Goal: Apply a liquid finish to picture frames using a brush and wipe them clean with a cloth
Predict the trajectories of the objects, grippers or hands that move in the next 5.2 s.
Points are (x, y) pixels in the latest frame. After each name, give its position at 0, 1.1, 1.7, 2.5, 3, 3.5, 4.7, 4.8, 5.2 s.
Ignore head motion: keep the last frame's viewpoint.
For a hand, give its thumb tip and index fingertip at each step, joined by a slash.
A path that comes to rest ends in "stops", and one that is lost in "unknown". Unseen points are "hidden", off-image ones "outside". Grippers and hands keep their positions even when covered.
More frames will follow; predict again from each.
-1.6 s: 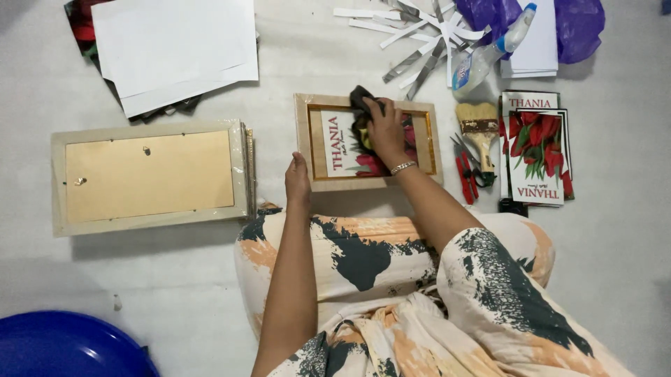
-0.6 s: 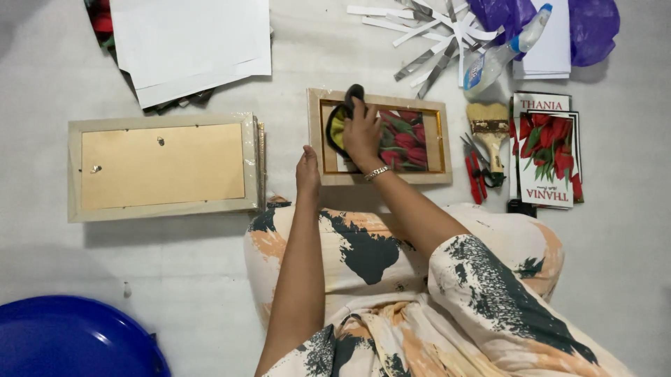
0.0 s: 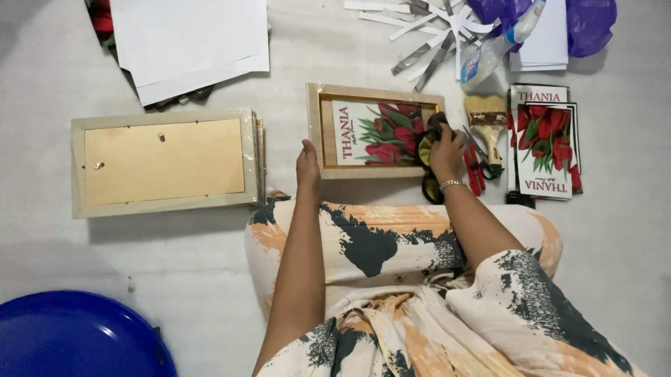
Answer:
dark gray and yellow cloth: (432, 153) (408, 170) (321, 122) (354, 120) (383, 167) (392, 118) (434, 145) (433, 128) (438, 152)
right hand: (436, 144)/(441, 125) (407, 162)/(412, 148) (321, 121)/(315, 101) (358, 117)/(351, 106) (391, 176)/(378, 159) (403, 117)/(398, 95) (440, 140)/(439, 120) (441, 120)/(441, 104) (445, 139)/(453, 125)

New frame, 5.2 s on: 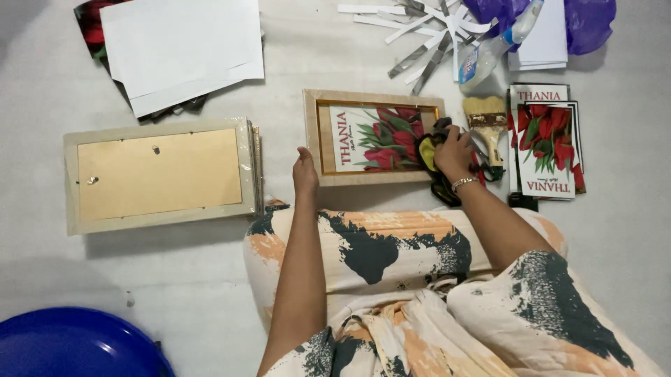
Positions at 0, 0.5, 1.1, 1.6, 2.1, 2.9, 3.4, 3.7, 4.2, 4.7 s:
dark gray and yellow cloth: (435, 157) (325, 148) (363, 158) (403, 180) (334, 178) (352, 142) (403, 118) (387, 115) (395, 118) (332, 142)
right hand: (441, 144)/(449, 129) (330, 145)/(329, 121) (371, 159)/(371, 138) (408, 174)/(396, 157) (338, 182)/(327, 163) (364, 145)/(356, 120) (413, 121)/(409, 97) (401, 115)/(398, 89) (407, 119)/(402, 92) (342, 142)/(327, 119)

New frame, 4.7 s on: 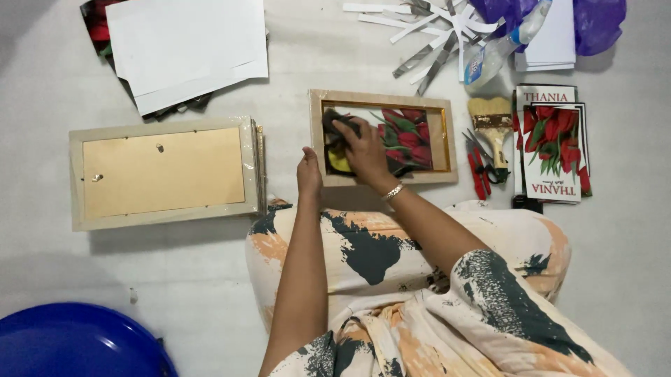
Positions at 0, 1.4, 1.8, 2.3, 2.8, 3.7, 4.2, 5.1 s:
dark gray and yellow cloth: (338, 145) (423, 171) (417, 170) (390, 162) (390, 162) (391, 163) (329, 159) (333, 150)
left hand: (303, 144)/(313, 152) (303, 146)/(314, 149) (302, 143)/(311, 148) (304, 144)/(311, 146) (291, 147)/(306, 152) (385, 147)/(366, 129) (346, 159)/(358, 132) (345, 136)/(338, 119)
right hand: (348, 145)/(333, 122) (429, 162)/(428, 144) (430, 161)/(425, 143) (419, 147)/(422, 134) (454, 130)/(451, 137) (456, 131)/(457, 129) stops

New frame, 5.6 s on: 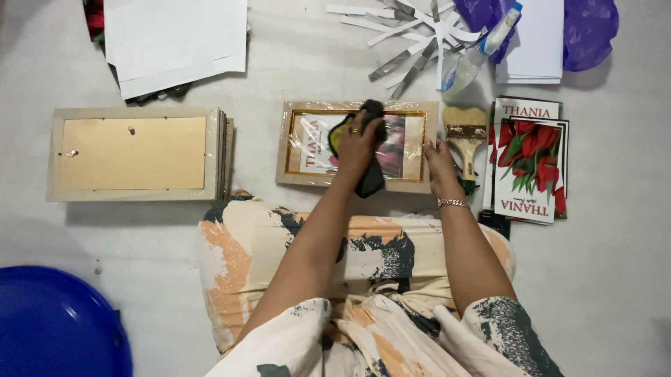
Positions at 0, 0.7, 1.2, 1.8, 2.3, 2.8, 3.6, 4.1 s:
dark gray and yellow cloth: (362, 145) (393, 154) (299, 140) (316, 170) (393, 164) (327, 162) (329, 147) (400, 146)
left hand: (377, 134)/(383, 118) (416, 149)/(419, 128) (301, 127)/(303, 106) (326, 171)/(328, 148) (403, 168)/(406, 145) (334, 162)/(333, 138) (337, 144)/(338, 121) (417, 145)/(428, 121)

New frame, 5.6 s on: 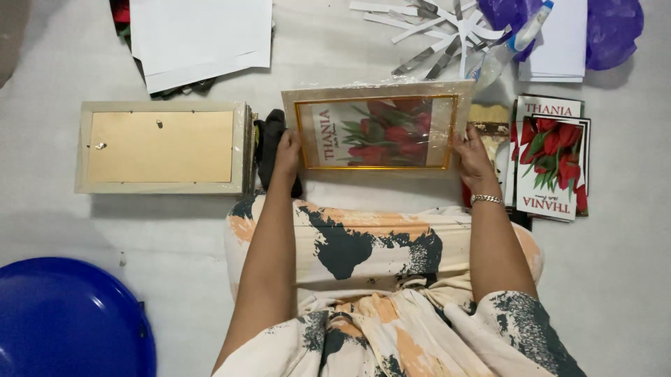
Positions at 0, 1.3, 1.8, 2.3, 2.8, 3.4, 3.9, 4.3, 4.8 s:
wide paintbrush with wooden handle: (490, 132) (490, 132) (490, 132) (490, 132) (490, 132) (490, 132) (498, 111) (478, 128) (461, 147)
left hand: (297, 133)/(297, 129) (296, 141)/(296, 121) (305, 151)/(302, 130) (315, 154)/(305, 135) (357, 194)/(354, 161) (357, 191)/(357, 159) (353, 170)/(347, 161) (330, 161)/(300, 141) (330, 163)/(304, 140)
right hand: (456, 134)/(459, 121) (469, 142)/(469, 123) (452, 157)/(458, 141) (448, 160)/(447, 147) (416, 178)/(417, 161) (480, 154)/(498, 151) (505, 134)/(522, 129) (478, 135)/(493, 125) (465, 148)/(467, 141)

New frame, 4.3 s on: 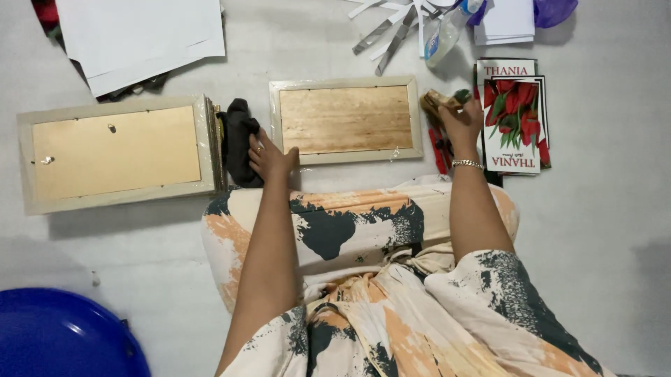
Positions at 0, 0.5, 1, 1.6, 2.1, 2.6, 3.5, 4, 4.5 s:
wide paintbrush with wooden handle: (445, 105) (433, 127) (431, 93) (429, 95) (417, 101) (366, 135) (300, 117) (303, 69) (311, 80)
left hand: (297, 150)/(261, 131) (296, 151)/(266, 129) (296, 151)/(267, 128) (298, 150)/(268, 128) (298, 150)/(268, 127) (278, 131)/(263, 127) (235, 129)/(241, 126) stops
right hand: (442, 110)/(455, 100) (432, 126)/(433, 118) (428, 86)/(437, 87) (427, 88)/(439, 90) (418, 106)/(417, 89) (365, 145)/(365, 134) (297, 129)/(306, 124) (303, 72)/(306, 61) (311, 89)/(316, 79)

